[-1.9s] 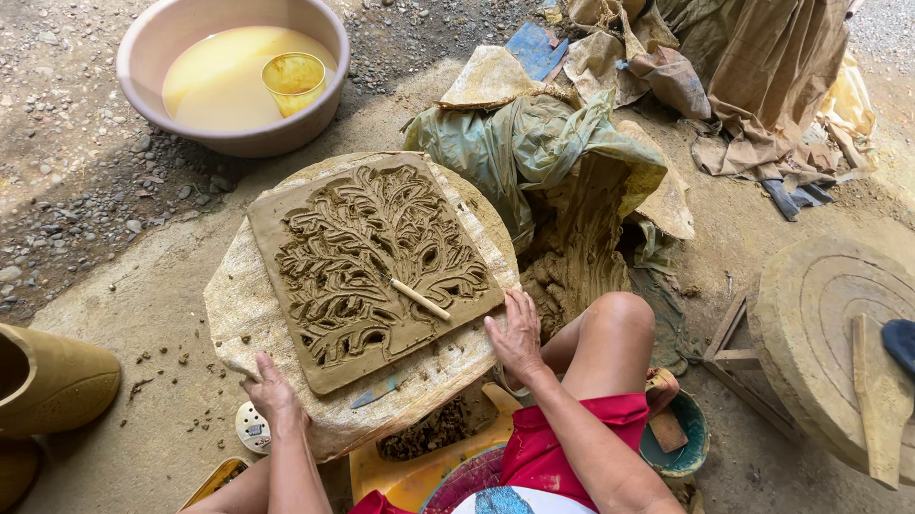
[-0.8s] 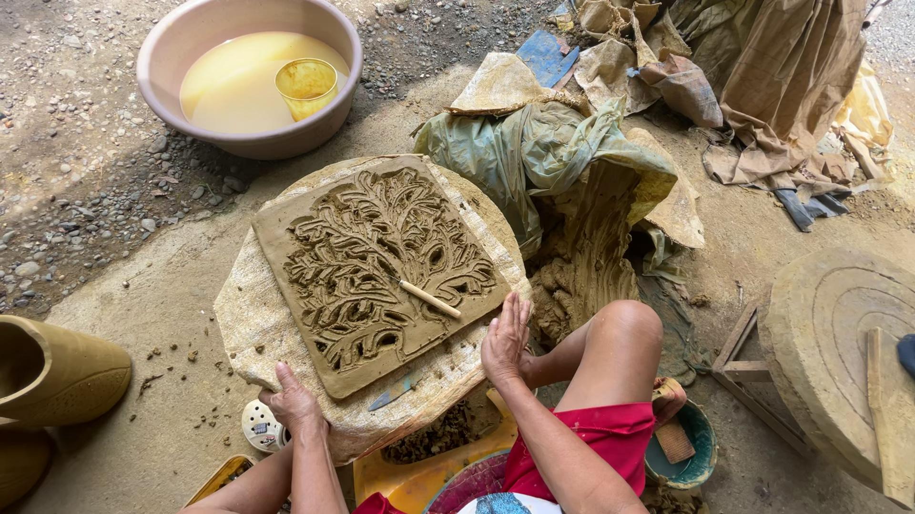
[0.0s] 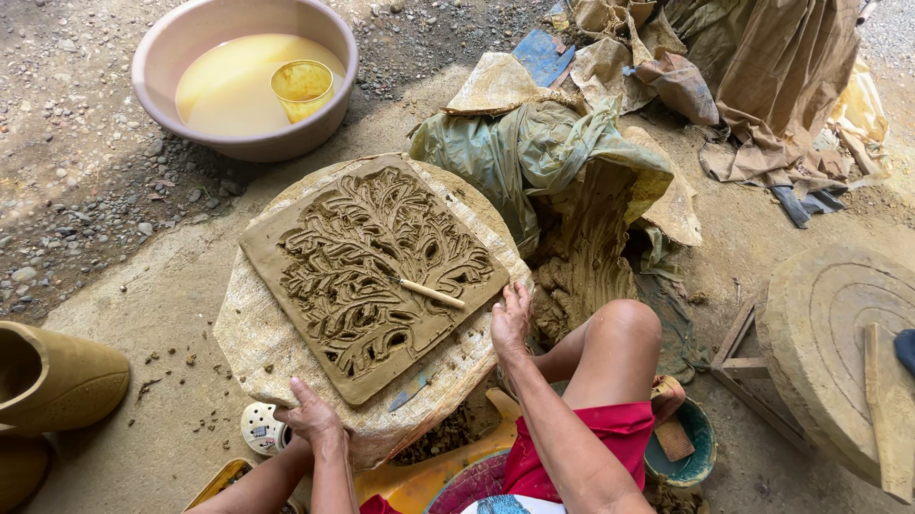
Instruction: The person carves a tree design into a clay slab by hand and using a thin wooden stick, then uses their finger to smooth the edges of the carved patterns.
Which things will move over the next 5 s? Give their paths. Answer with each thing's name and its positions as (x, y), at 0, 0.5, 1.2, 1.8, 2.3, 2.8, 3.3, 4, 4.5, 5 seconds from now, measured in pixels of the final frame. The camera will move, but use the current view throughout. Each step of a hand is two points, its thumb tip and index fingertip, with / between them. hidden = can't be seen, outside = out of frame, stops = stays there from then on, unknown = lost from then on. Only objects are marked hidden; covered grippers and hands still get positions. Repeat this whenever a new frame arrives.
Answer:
square clay slab with carved tree design: (375, 273) (367, 281) (365, 274) (364, 273) (364, 274) (373, 278) (370, 276) (369, 293) (367, 279) (370, 284)
round turntable board covered with white woven sack: (370, 301) (365, 310) (368, 303) (367, 302) (367, 304) (369, 306) (371, 305) (375, 323) (369, 310) (371, 312)
left hand: (294, 377)/(281, 411) (294, 382)/(281, 419) (297, 384)/(281, 430) (297, 384)/(324, 408) (297, 384)/(325, 408) (301, 389)/(308, 418) (302, 389)/(288, 429) (195, 487)/(224, 408) (262, 374)/(238, 393) (272, 373)/(237, 404)
right hand: (498, 307)/(506, 285) (502, 300)/(510, 271) (474, 325)/(482, 291) (476, 312)/(481, 279) (479, 325)/(485, 295) (510, 289)/(505, 268) (493, 313)/(491, 293) (530, 313)/(487, 289) (520, 305)/(518, 286) (502, 280)/(515, 258)

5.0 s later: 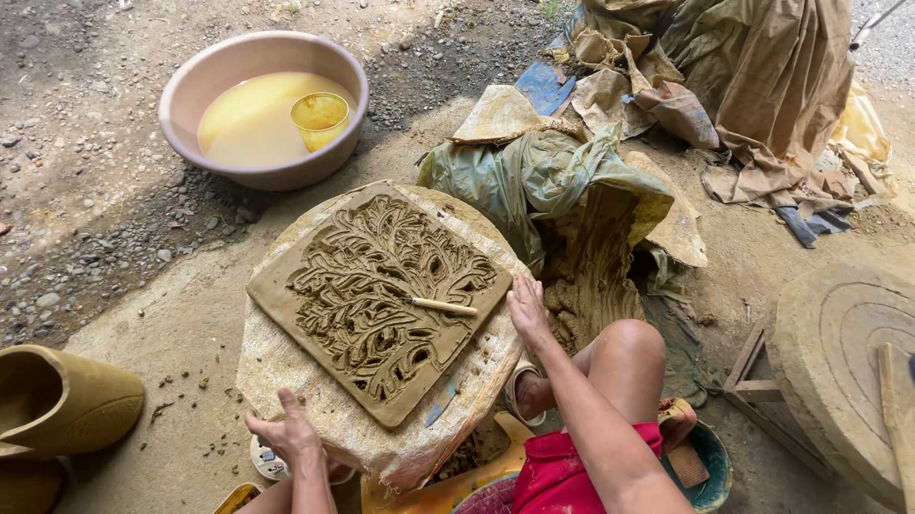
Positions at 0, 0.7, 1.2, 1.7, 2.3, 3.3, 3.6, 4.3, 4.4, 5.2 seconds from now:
square clay slab with carved tree design: (380, 298) (372, 295) (365, 291) stops
left hand: (284, 387)/(249, 417) (284, 383)/(264, 411) (290, 391)/(276, 416) (297, 390)/(283, 414) (299, 394)/(288, 417) (309, 400)/(301, 420) (308, 398)/(298, 418) (314, 402)/(304, 430) (314, 401)/(296, 436) (311, 399)/(299, 425)
right hand: (511, 295)/(524, 273) (478, 330)/(483, 299) (478, 316)/(485, 284) (462, 358)/(466, 318) (439, 428)/(439, 381) (493, 342)/(466, 309) (481, 378)/(451, 348) (486, 313)/(486, 294) (483, 302)/(480, 283) (450, 433)/(445, 412)

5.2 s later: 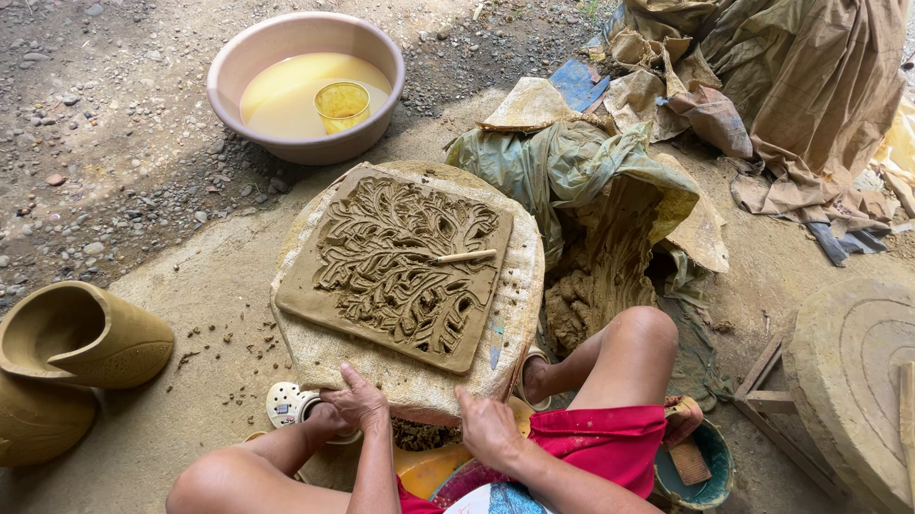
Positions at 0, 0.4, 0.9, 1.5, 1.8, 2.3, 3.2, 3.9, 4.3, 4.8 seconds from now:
square clay slab with carved tree design: (397, 263) (394, 264) (406, 270) (410, 266) (415, 266) (422, 261) (428, 261) (434, 256) stops
round turntable board covered with white woven sack: (407, 287) (404, 289) (416, 294) (416, 295) (419, 291) (423, 291) stops
left hand: (342, 361)/(327, 387) (323, 356)/(284, 381) (447, 396)/(376, 364) (418, 396)/(354, 353) (434, 372)/(353, 358) (434, 354)/(360, 353) (431, 352)/(347, 341) (339, 360)/(310, 344) (369, 384)/(316, 359) (378, 386)/(320, 371)
right hand: (470, 406)/(466, 386) (503, 391)/(511, 392) (495, 391)/(496, 368) (506, 387)/(502, 374) (507, 386)/(503, 373) (504, 387)/(502, 374) (520, 382)/(531, 343) stops

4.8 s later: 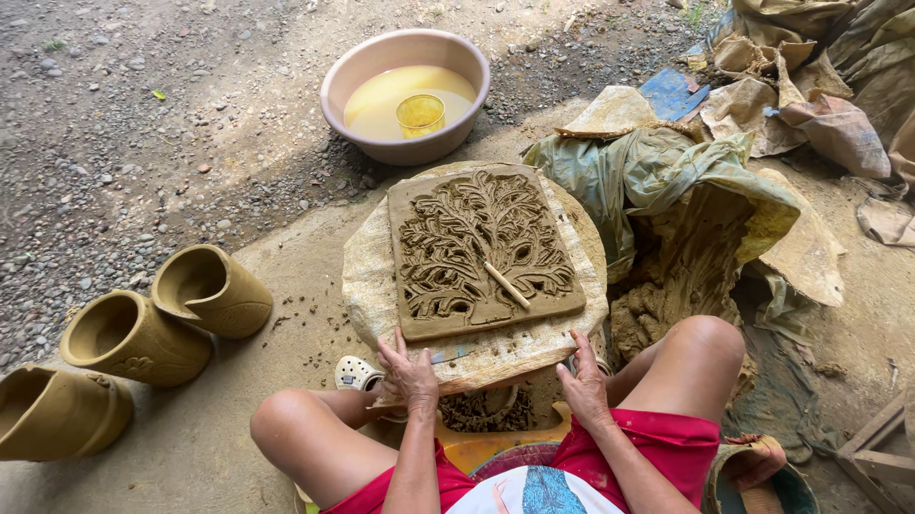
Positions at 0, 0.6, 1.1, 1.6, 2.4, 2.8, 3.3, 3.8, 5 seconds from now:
square clay slab with carved tree design: (483, 248) (482, 246) (483, 248) (486, 244) (482, 246) (475, 244) (474, 248) (484, 252) (499, 260)
left hand: (426, 353)/(379, 337) (433, 341)/(388, 313) (408, 349)/(377, 322) (438, 337)/(393, 330) (480, 352)/(450, 314) (525, 380)/(498, 330) (553, 415)/(540, 359) (540, 406)/(522, 353) (470, 341)/(400, 329)
right hand: (559, 366)/(575, 328) (562, 357)/(583, 320) (566, 364)/(585, 327) (557, 384)/(574, 344) (577, 366)/(590, 337) (577, 363)/(590, 335) (553, 376)/(570, 346) (538, 396)/(540, 367) (557, 381)/(587, 357)

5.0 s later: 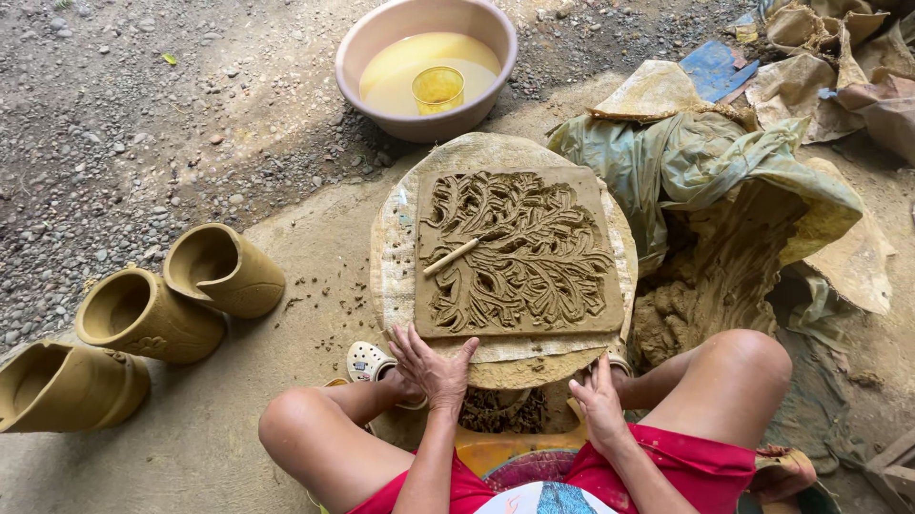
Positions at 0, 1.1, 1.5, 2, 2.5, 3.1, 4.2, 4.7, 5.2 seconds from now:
left hand: (480, 339)/(407, 322) (421, 331)/(412, 323) (421, 328)/(420, 340) (450, 342)/(411, 316) (426, 344)/(379, 325) (487, 337)/(405, 311) (527, 388)/(501, 337) (463, 315)/(416, 304) (493, 354)/(436, 331)
right hand: (571, 382)/(604, 357) (571, 379)/(601, 353) (576, 380)/(608, 355) (577, 372)/(607, 349) (574, 375)/(601, 349) (564, 384)/(596, 356) (575, 397)/(574, 374) (566, 392)/(560, 365) (541, 409)/(530, 388)

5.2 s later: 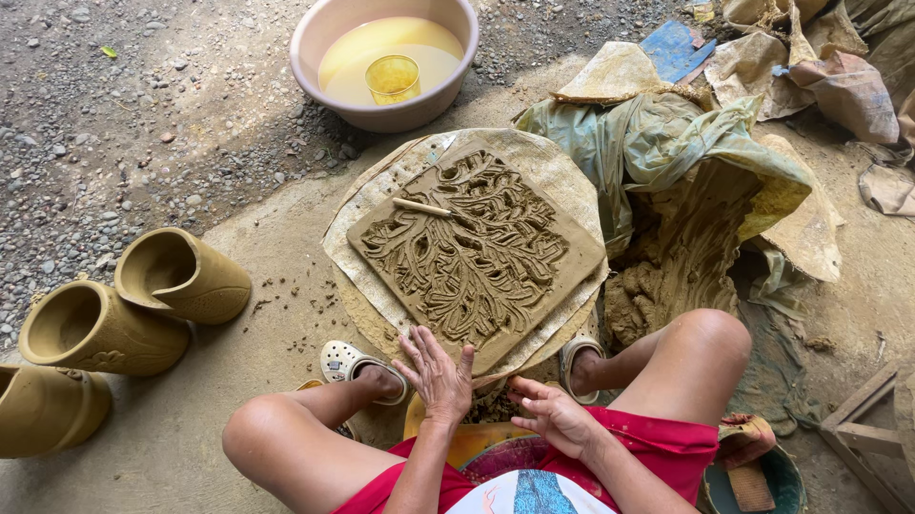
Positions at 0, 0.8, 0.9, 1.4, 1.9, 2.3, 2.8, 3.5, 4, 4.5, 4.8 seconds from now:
left hand: (474, 348)/(416, 328) (454, 358)/(406, 322) (459, 369)/(408, 333) (464, 382)/(409, 351) (442, 371)/(412, 346) (421, 341)/(385, 332) (456, 379)/(405, 364) (445, 347)/(390, 340) (431, 343)/(379, 340) (421, 341)/(368, 330) (388, 327)/(358, 325)
right hand: (524, 400)/(513, 380) (538, 394)/(528, 381) (536, 397)/(527, 382) (531, 395)/(526, 378) (537, 390)/(528, 377) (536, 389)/(527, 378) (521, 399)/(514, 385) (517, 399)/(508, 386) (524, 396)/(511, 387) (547, 382)/(541, 375) (563, 377)/(568, 351)

